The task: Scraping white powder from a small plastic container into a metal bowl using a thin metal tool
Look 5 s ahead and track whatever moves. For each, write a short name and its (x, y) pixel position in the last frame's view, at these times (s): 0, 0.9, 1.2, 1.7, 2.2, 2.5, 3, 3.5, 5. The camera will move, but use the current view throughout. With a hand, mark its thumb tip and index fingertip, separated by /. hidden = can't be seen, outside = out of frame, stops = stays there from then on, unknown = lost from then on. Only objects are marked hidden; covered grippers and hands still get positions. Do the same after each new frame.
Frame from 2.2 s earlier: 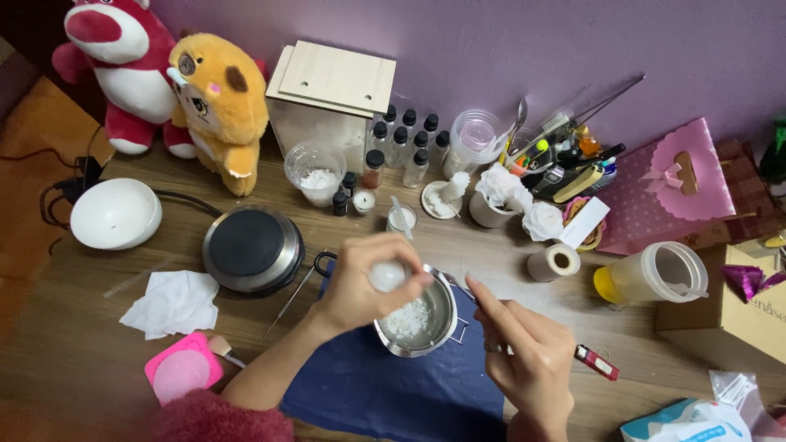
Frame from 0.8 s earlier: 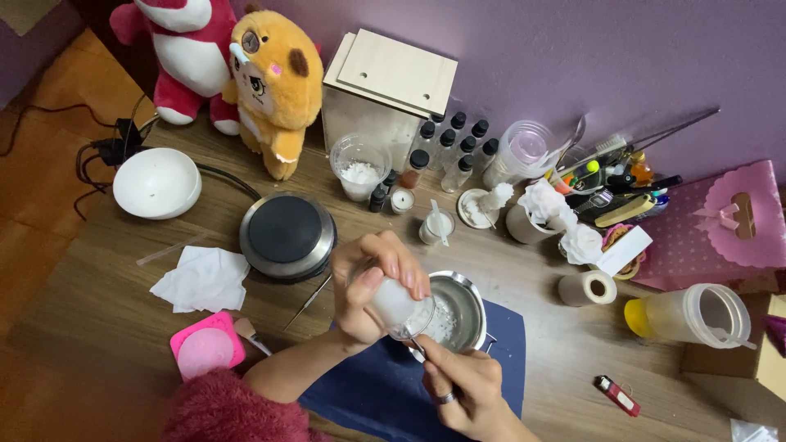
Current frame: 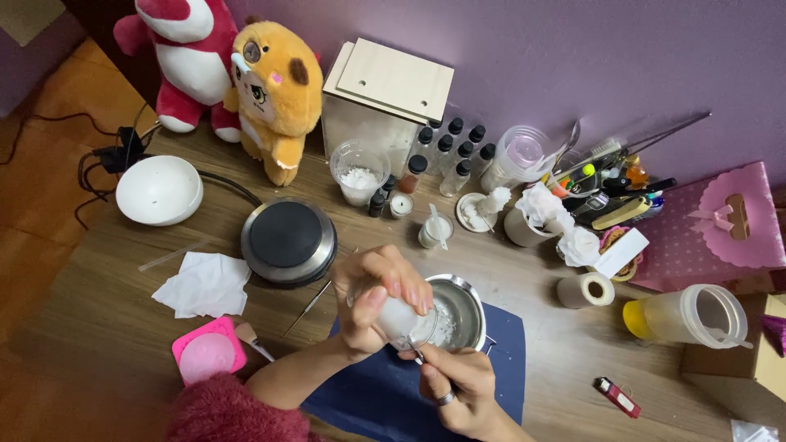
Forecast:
small clear container with white residue: (402, 319) (403, 302) (409, 286) (385, 281) (395, 284) (397, 284) (394, 286) (406, 304) (450, 302)
thin metal spatula tool: (418, 356) (419, 355) (421, 329) (410, 333) (418, 334) (420, 333) (429, 332) (430, 343) (520, 306)
left hand: (386, 288)/(398, 298) (392, 290)/(404, 261) (388, 237)/(415, 263) (360, 246)/(382, 259) (375, 249)/(394, 262) (378, 249)/(399, 257) (376, 254)/(393, 259) (385, 270)/(398, 273) (479, 272)/(488, 268)
right hand: (430, 369)/(419, 344) (427, 356)/(405, 372) (431, 340)/(402, 335) (412, 340)/(391, 324) (425, 348)/(407, 321) (427, 343)/(412, 319) (438, 345)/(422, 325) (438, 353)/(422, 337) (528, 316)/(516, 298)

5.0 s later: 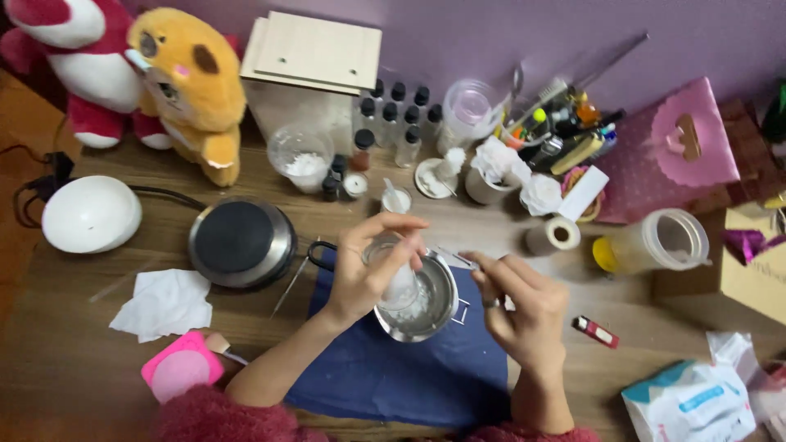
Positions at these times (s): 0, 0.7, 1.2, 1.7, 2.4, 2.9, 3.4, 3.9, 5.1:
small clear container with white residue: (394, 273) (397, 274) (396, 277) (403, 284) (398, 288) (382, 274) (360, 259) (355, 277) (366, 283)
thin metal spatula tool: (469, 263) (476, 275) (486, 279) (481, 288) (484, 286) (494, 286) (417, 301) (413, 313) (398, 305)
left hand: (418, 237)/(428, 231) (440, 262)/(448, 257) (438, 266)/(450, 262) (450, 278)/(447, 279) (447, 286)/(451, 288) (386, 227)/(383, 246) (311, 192)/(334, 222) (313, 221)/(327, 256) (337, 224)/(346, 256)
right hand: (478, 272)/(464, 256) (482, 276)/(474, 257) (497, 280)/(484, 263) (494, 280)/(483, 274) (491, 284)/(485, 268) (501, 285)/(492, 267) (427, 308)/(423, 296) (425, 323)/(417, 303) (408, 310)/(401, 296)

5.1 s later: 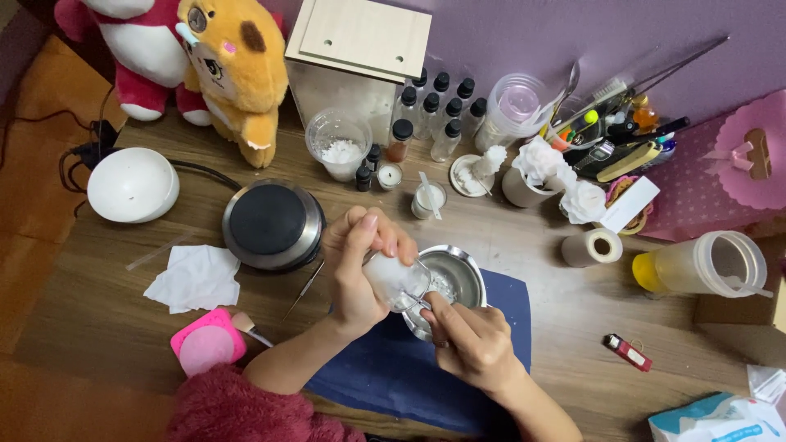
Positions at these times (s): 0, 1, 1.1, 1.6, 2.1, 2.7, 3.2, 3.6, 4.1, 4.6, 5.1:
small clear container with white residue: (397, 281) (386, 273) (387, 273) (374, 252) (414, 284) (428, 283) (422, 286) (423, 285) (419, 278) (431, 284) (373, 232)
thin metal spatula tool: (425, 306) (402, 306) (401, 307) (453, 288) (492, 293) (510, 290) (503, 291) (519, 294) (531, 291) (552, 301) (534, 270)
left hand: (372, 218)/(379, 252) (346, 223)/(348, 252) (347, 220)/(348, 251) (386, 210)/(391, 220) (467, 295)/(469, 273) (468, 281)/(492, 256) (468, 276)/(479, 278) (466, 278)/(479, 282) (464, 271)/(457, 288) (464, 293)/(464, 301) (354, 178)/(358, 183)
right hand: (435, 312)/(429, 297) (408, 316)/(390, 332) (407, 316)/(389, 331) (452, 299)/(430, 295) (498, 299)/(492, 277) (517, 293)/(513, 274) (511, 288)/(508, 274) (522, 294)/(523, 280) (542, 288)/(538, 281) (563, 305)/(559, 288) (534, 275)/(534, 282)

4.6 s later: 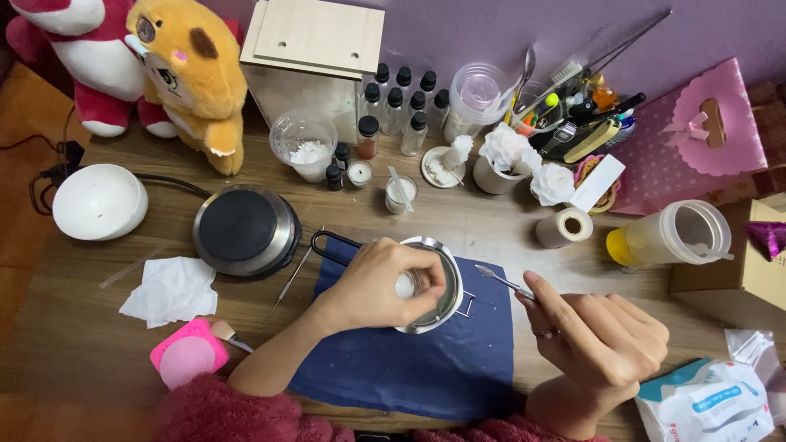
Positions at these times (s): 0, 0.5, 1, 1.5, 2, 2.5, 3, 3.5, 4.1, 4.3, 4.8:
small clear container with white residue: (407, 284) (347, 236) (352, 246) (341, 257) (333, 259) (325, 260) (322, 257) (332, 251) (324, 231) (320, 237) (336, 246)
thin metal spatula tool: (522, 291) (508, 261) (476, 262) (512, 275) (441, 291) (432, 282) (516, 308) (506, 308) (445, 300) (440, 296) (435, 299)
left hand: (439, 290)/(440, 298) (323, 184)/(327, 189) (333, 193)/(341, 195) (322, 200)/(332, 202) (311, 200)/(319, 203) (304, 200)/(311, 203) (302, 197)/(309, 200) (316, 194)/(321, 197) (294, 186)/(309, 181) (295, 189)/(313, 182) (319, 195)/(336, 192)
right hand: (532, 294)/(529, 277) (509, 266)/(509, 273) (464, 273)/(467, 268) (491, 278)/(491, 275) (435, 304)/(442, 290) (434, 295)/(432, 278) (496, 310)/(502, 299) (502, 311)/(501, 303) (449, 305)/(439, 295) (445, 305)/(435, 298) (442, 304)/(431, 302)

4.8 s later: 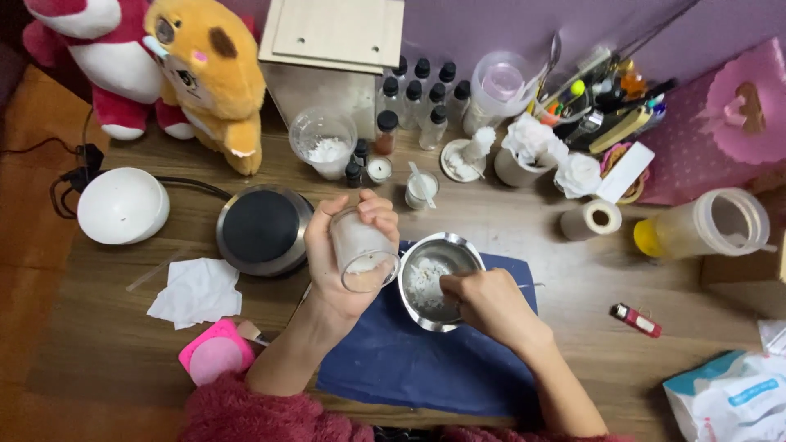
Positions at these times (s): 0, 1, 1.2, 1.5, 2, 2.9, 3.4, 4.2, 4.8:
small clear container with white residue: (364, 249) (370, 252) (370, 252) (370, 235) (389, 244) (445, 255) (466, 262) (446, 262) (441, 259)
thin metal spatula tool: (461, 298) (458, 293) (458, 292) (459, 290) (466, 284) (520, 297) (520, 297) (496, 288) (495, 282)
left hand: (345, 198)/(362, 194) (355, 201)/(369, 200) (353, 201)/(368, 199) (344, 195)/(363, 192) (380, 193)/(402, 195) (441, 223)/(451, 231) (467, 237)/(468, 241) (448, 223)/(446, 243) (447, 222)/(444, 246)
right hand: (468, 303)/(457, 301) (463, 296)/(465, 298) (467, 293)/(464, 298) (473, 288)/(460, 296) (475, 294)/(459, 283) (574, 312)/(538, 292) (555, 312)/(531, 291) (530, 314)/(507, 285) (522, 299)/(502, 279)

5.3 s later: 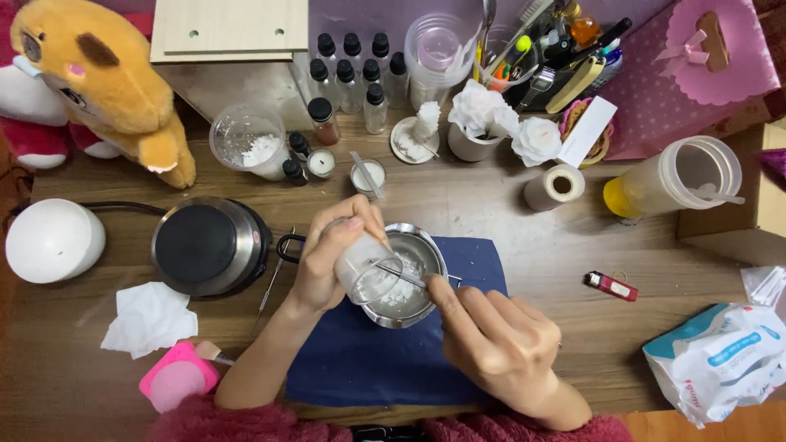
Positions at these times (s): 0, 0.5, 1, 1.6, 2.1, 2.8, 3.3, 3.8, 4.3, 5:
small clear container with white residue: (367, 268) (353, 256) (348, 264) (321, 287) (292, 323) (298, 300) (314, 278) (317, 275) (329, 271) (289, 297)
thin metal spatula tool: (422, 285) (439, 290) (431, 297) (407, 311) (388, 333) (370, 322) (368, 297) (366, 297) (369, 298) (359, 323)
left hand: (363, 222)/(376, 244) (335, 216)/(360, 227) (341, 217)/(345, 197) (270, 225)/(283, 256) (249, 267)/(266, 296) (263, 239)/(269, 275) (280, 226)/(286, 263) (269, 241)/(281, 276) (276, 243)/(283, 281) (238, 231)/(241, 278)
right hand: (465, 298)/(434, 276) (469, 292)/(451, 284) (456, 300)/(444, 285) (432, 316)/(418, 296) (409, 337)/(388, 317) (382, 335)/(368, 316) (376, 313)/(362, 299) (366, 308)/(354, 295) (371, 312)/(354, 304) (368, 336)/(355, 319)

